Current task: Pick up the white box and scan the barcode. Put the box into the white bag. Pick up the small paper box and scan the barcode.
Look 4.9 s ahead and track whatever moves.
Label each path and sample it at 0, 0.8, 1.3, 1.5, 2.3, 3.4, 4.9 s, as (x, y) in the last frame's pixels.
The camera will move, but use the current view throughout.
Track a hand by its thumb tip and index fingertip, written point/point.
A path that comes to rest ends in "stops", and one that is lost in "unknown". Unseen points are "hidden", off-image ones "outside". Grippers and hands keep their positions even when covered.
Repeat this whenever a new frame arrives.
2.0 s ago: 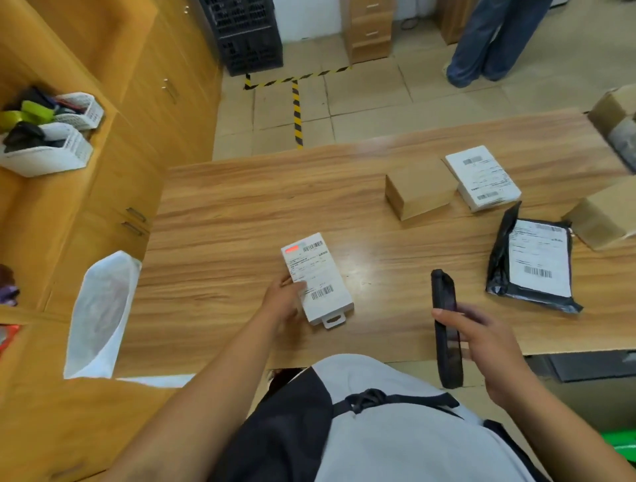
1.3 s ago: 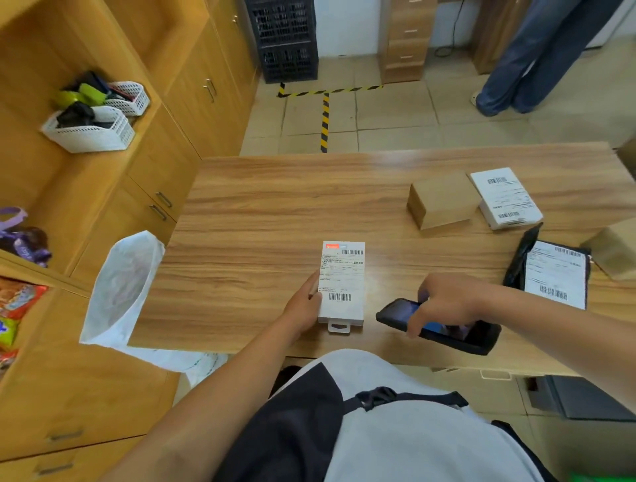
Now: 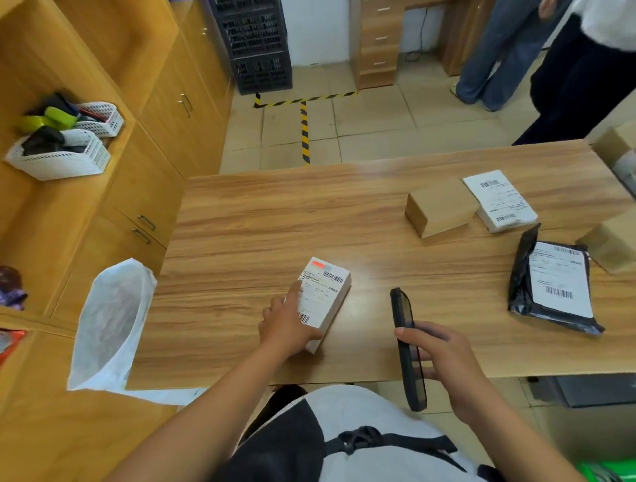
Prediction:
white box with hang tab and red mark: (321, 298) (82, 299) (78, 305) (109, 329) hidden hidden hidden
small brown cardboard box: (441, 207) (441, 207) (441, 207) (441, 207) (441, 207) (413, 226) (362, 307)
black handheld barcode scanner: (408, 349) (213, 311) (208, 323) (202, 323) (360, 332) (507, 337) (468, 338)
left hand: (321, 333)/(296, 281) (104, 312)/(72, 301) (96, 319)/(61, 306) (108, 311)/(81, 309) (301, 265)/(309, 260) (410, 248)/(390, 208) (354, 318)/(341, 279)
right hand: (395, 331)/(397, 326) (192, 301)/(219, 295) (191, 310)/(215, 306) (185, 310)/(214, 304) (356, 311)/(362, 309) (503, 320)/(501, 314) (452, 330)/(449, 318)

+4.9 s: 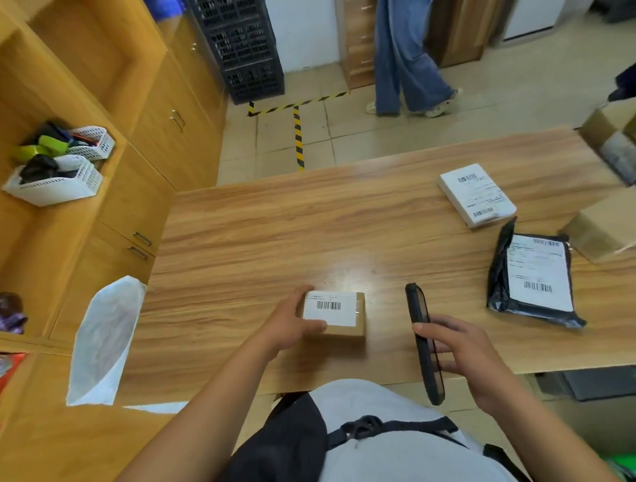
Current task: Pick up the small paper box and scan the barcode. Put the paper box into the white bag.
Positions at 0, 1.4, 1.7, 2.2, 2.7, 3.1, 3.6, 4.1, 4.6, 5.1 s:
small brown cardboard box: (334, 314) (332, 315) (313, 312) (205, 303) (93, 315) (94, 329) (115, 363) stops
black handheld barcode scanner: (425, 343) (443, 332) (382, 332) (205, 311) (155, 309) (160, 312) (195, 307) (345, 324) (511, 399) (556, 437)
left hand: (324, 325)/(313, 286) (327, 348)/(296, 306) (303, 349)/(280, 306) (184, 325)/(151, 311) (75, 328)/(44, 334) (75, 332)/(40, 345) (124, 311)/(128, 302) (285, 279)/(291, 271) (460, 297)/(456, 289) (499, 277)/(494, 278)
right hand: (406, 336)/(411, 322) (406, 345)/(422, 318) (356, 328)/(363, 318) (190, 304)/(198, 301) (135, 299)/(162, 297) (152, 302)/(158, 302) (186, 295)/(197, 290) (339, 304)/(347, 303) (512, 374)/(515, 372) (559, 413)/(559, 405)

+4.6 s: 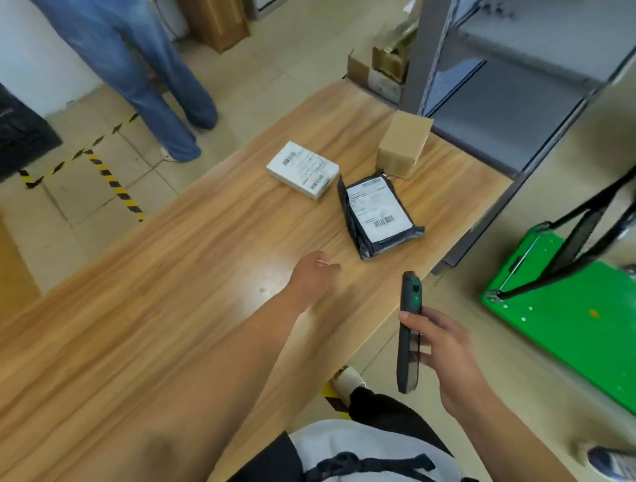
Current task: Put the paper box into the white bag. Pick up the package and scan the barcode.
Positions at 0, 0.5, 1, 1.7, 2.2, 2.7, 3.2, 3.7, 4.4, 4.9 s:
black plastic package with label: (378, 213) (376, 214) (324, 257) (227, 352) (225, 351) (225, 353) (209, 373) (204, 381) (194, 388) (206, 377)
black handheld barcode scanner: (409, 332) (447, 338) (398, 326) (297, 341) (296, 330) (294, 319) (297, 345) (269, 372) (254, 385) (229, 399)
left hand: (338, 268)/(332, 263) (356, 230)/(354, 233) (294, 277)/(297, 277) (206, 400)/(212, 397) (228, 394)/(227, 397) (227, 397)/(231, 414) (186, 429)/(192, 430) (184, 440)/(182, 444) (148, 420)/(150, 413) (239, 372)/(185, 355)
right hand: (400, 314)/(402, 307) (438, 323)/(438, 310) (382, 309)/(386, 301) (275, 341)/(281, 323) (271, 366)/(287, 331) (281, 358)/(288, 316) (274, 380)/(298, 343) (240, 408)/(270, 376) (225, 418)/(253, 390) (191, 419)/(220, 384)

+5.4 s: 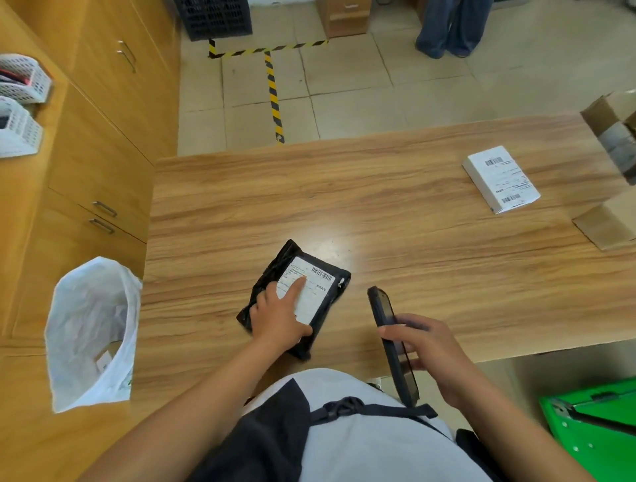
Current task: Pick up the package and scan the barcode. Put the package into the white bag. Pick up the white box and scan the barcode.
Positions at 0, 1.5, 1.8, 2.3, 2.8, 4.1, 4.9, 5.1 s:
black plastic package with label: (297, 298) (119, 317) stops
flat white box with label: (501, 179) (501, 179) (501, 179) (501, 179) (488, 181) (331, 311) (321, 306) (320, 304)
black handheld barcode scanner: (394, 346) (263, 343) (335, 340) (526, 326) (635, 343) (471, 294) (431, 312) (420, 324)
left hand: (311, 327)/(299, 275) (143, 309)/(141, 297) (243, 288)/(247, 274) (425, 272)/(427, 265) (499, 194)/(530, 169) (362, 316)/(305, 296) (305, 314)/(291, 279) (301, 310)/(295, 274)
right hand: (376, 333)/(378, 326) (247, 339)/(263, 320) (320, 327)/(336, 311) (525, 311)/(512, 304) outside/(615, 322) (461, 283)/(452, 277) (408, 311)/(411, 286) (394, 331)/(397, 307)

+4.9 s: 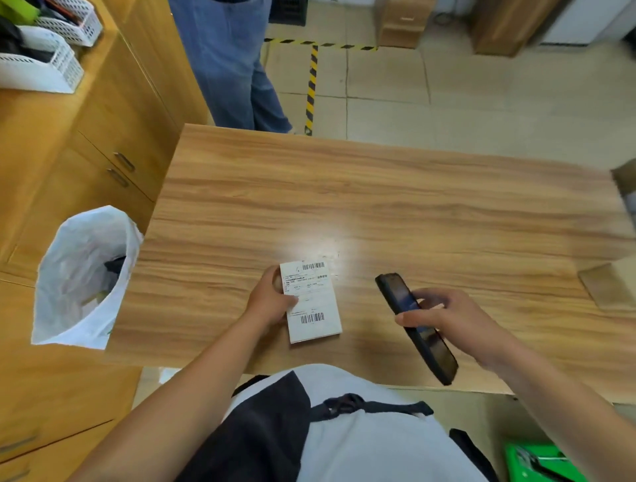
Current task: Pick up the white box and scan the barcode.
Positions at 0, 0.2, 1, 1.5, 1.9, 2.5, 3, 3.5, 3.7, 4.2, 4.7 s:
flat white box with label: (310, 300) (310, 298) (304, 300) (304, 300) (304, 300) (301, 296) (238, 271) (83, 248) (76, 268) hidden hidden
black handheld barcode scanner: (416, 328) (403, 336) (363, 370) (365, 382) (365, 382) (382, 397) (333, 343) (267, 310) (266, 315) (319, 335) (494, 420)
left hand: (293, 304)/(288, 267) (290, 300)/(293, 263) (248, 326)/(266, 271) (246, 326)/(267, 273) (265, 307)/(265, 269) (321, 322)/(327, 263) (242, 295)/(224, 247) (99, 255)/(51, 233) (84, 243)/(49, 238) (221, 258)/(225, 247) (408, 300)/(414, 290)
right hand: (394, 321)/(402, 299) (375, 336)/(384, 316) (323, 372)/(360, 353) (326, 383)/(364, 367) (324, 379)/(361, 369) (350, 375)/(397, 351) (307, 329)/(334, 307) (239, 302)/(267, 273) (237, 307)/(267, 277) (293, 317)/(328, 297) (483, 392)/(493, 390)

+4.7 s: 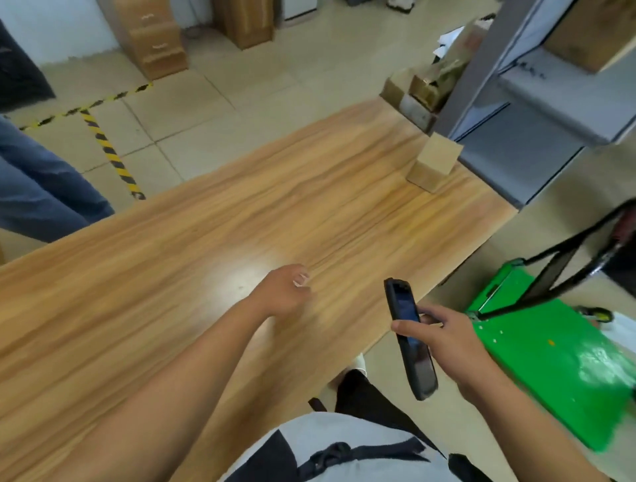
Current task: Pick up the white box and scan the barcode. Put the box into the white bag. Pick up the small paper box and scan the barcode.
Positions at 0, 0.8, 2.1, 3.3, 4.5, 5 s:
small brown cardboard box: (434, 162) (455, 149) (363, 212) (216, 304) outside hidden
black handheld barcode scanner: (410, 339) (538, 272) (443, 226) (346, 305) (164, 453) (176, 442)
left hand: (309, 291)/(310, 278) (450, 180)/(433, 149) (359, 244)/(334, 219) (235, 340)/(190, 318) outside (109, 467)/(75, 433)
right hand: (391, 325)/(397, 317) (524, 256)/(530, 251) (445, 246)/(437, 219) (326, 313)/(321, 275) outside/(155, 418) (132, 467)/(175, 399)

